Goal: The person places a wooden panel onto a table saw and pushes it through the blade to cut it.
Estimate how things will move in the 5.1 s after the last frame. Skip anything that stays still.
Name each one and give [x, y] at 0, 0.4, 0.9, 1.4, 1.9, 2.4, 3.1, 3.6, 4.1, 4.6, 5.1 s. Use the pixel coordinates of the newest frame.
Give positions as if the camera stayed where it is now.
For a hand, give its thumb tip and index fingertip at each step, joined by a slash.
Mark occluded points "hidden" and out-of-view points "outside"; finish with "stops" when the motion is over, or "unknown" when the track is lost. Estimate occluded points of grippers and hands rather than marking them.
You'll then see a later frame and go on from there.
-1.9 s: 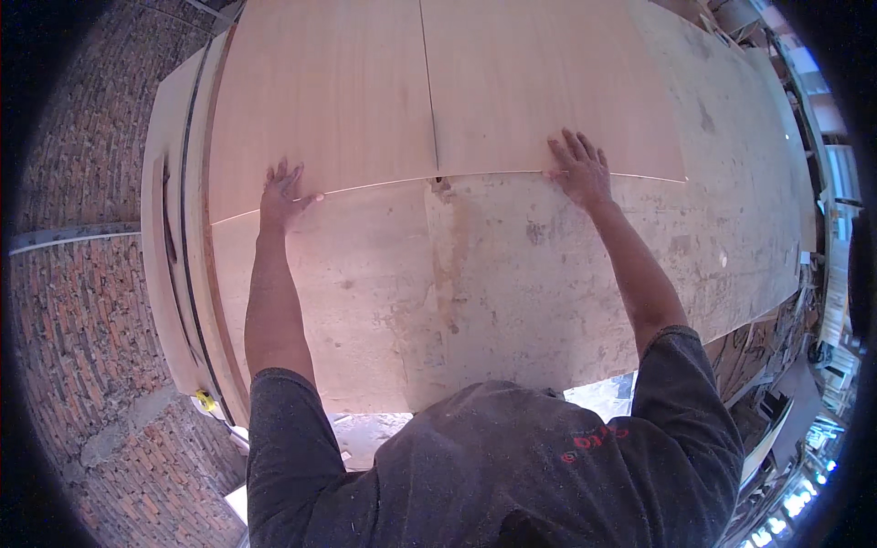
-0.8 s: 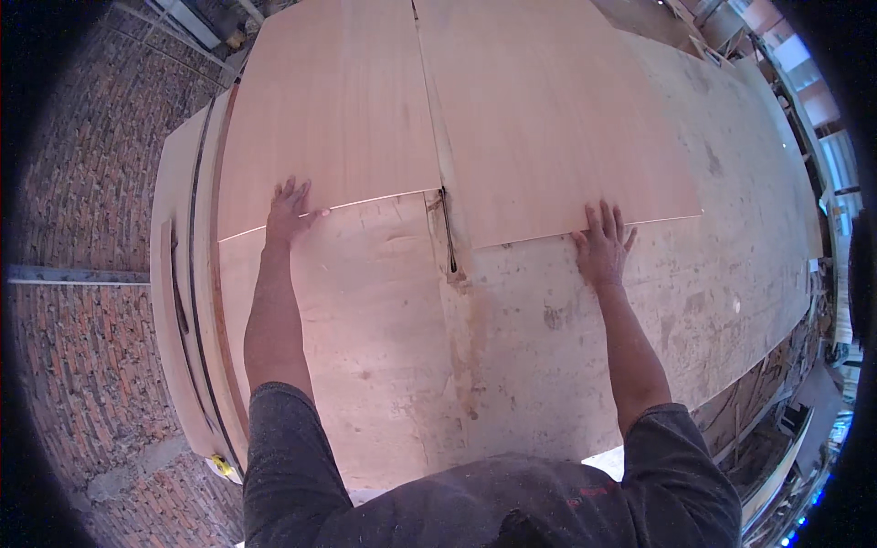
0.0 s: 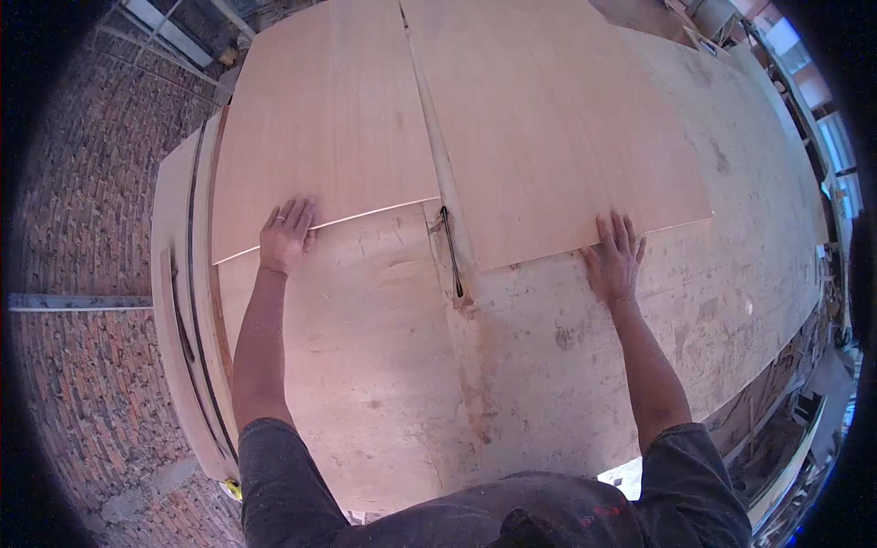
light brown plywood panel: [329, 110] [312, 96] [248, 148] [118, 459] outside outside outside outside outside outside outside
light brown plywood panel: [548, 121] [573, 108] stops
left hand: [312, 228]/[310, 199] [264, 198]/[267, 161] [149, 344]/[138, 306] unknown

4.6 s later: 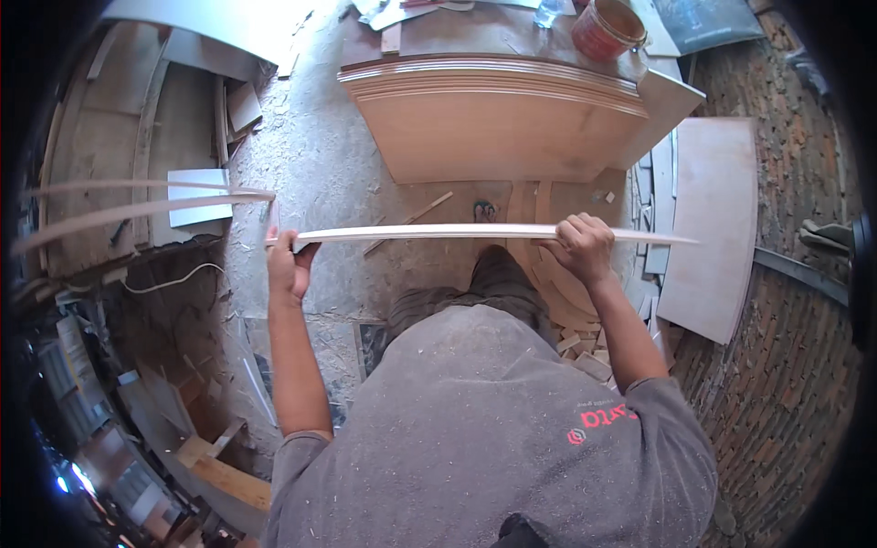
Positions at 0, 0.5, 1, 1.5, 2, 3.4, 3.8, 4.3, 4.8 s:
light brown plywood panel: [459, 233] [496, 199] [493, 168] [472, 140] [472, 140] hidden hidden hidden hidden
left hand: [292, 237]/[277, 227] [351, 183]/[346, 183] [366, 167]/[352, 169] [391, 301]/[392, 312] [426, 370]/[429, 371] [400, 427]/[399, 424] [414, 488]/[417, 486] [400, 541]/[415, 545] [390, 532]/[410, 540]
right hand: [541, 244]/[567, 241] [539, 172]/[550, 167] [528, 131]/[529, 132] [514, 198]/[520, 194] [461, 143]/[472, 143] [257, 385]/[257, 382] [296, 399]/[293, 392] [313, 529]/[313, 527] outside/[353, 544]

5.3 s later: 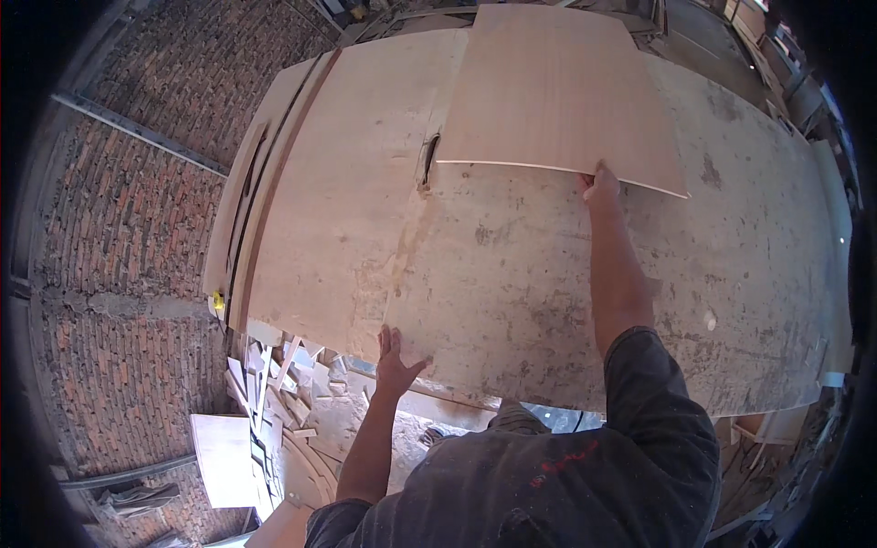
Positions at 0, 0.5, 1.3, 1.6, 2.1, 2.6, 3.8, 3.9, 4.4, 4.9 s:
light brown plywood panel: [559, 85] [566, 187] [512, 424] [538, 417] [538, 426] [500, 490] [280, 472] [281, 460] [269, 428] [261, 418]
right hand: [600, 159]/[597, 160] [646, 295]/[640, 293] [540, 478]/[535, 474] [527, 484]/[520, 482] [604, 483]/[615, 476] [577, 525]/[609, 506] [406, 536]/[432, 519] [401, 530]/[426, 511] [376, 516]/[395, 502] [372, 509]/[393, 493]

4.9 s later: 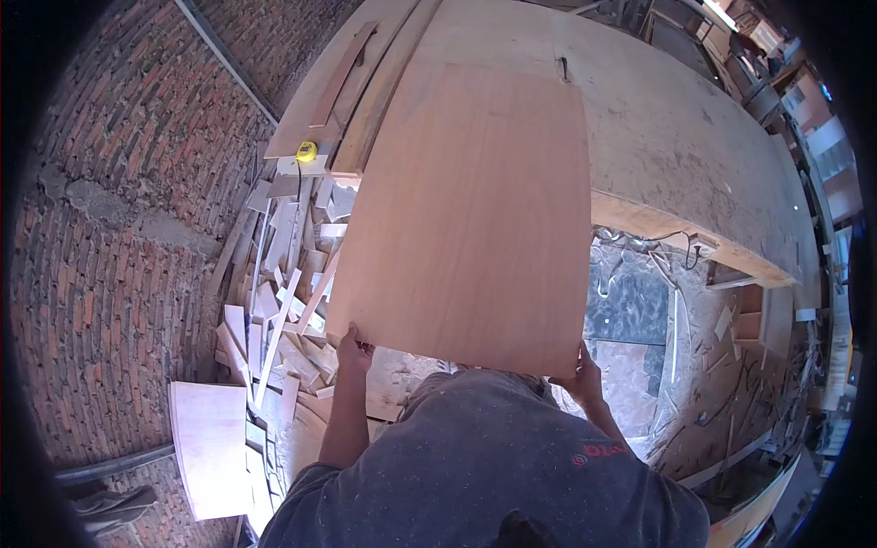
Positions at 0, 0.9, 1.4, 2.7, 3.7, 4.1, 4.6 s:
light brown plywood panel: [474, 211] [484, 187] [485, 182] [502, 132] [507, 120] stops
left hand: [352, 320]/[358, 321] [348, 303]/[356, 304] [349, 296]/[357, 297] [467, 275]/[461, 218] [467, 247]/[462, 197] stops
right hand: [552, 381]/[583, 338] [553, 358]/[584, 318] [552, 353]/[585, 313] [563, 284]/[587, 246] [567, 273]/[585, 240] [573, 274]/[586, 251] [578, 273]/[581, 255]

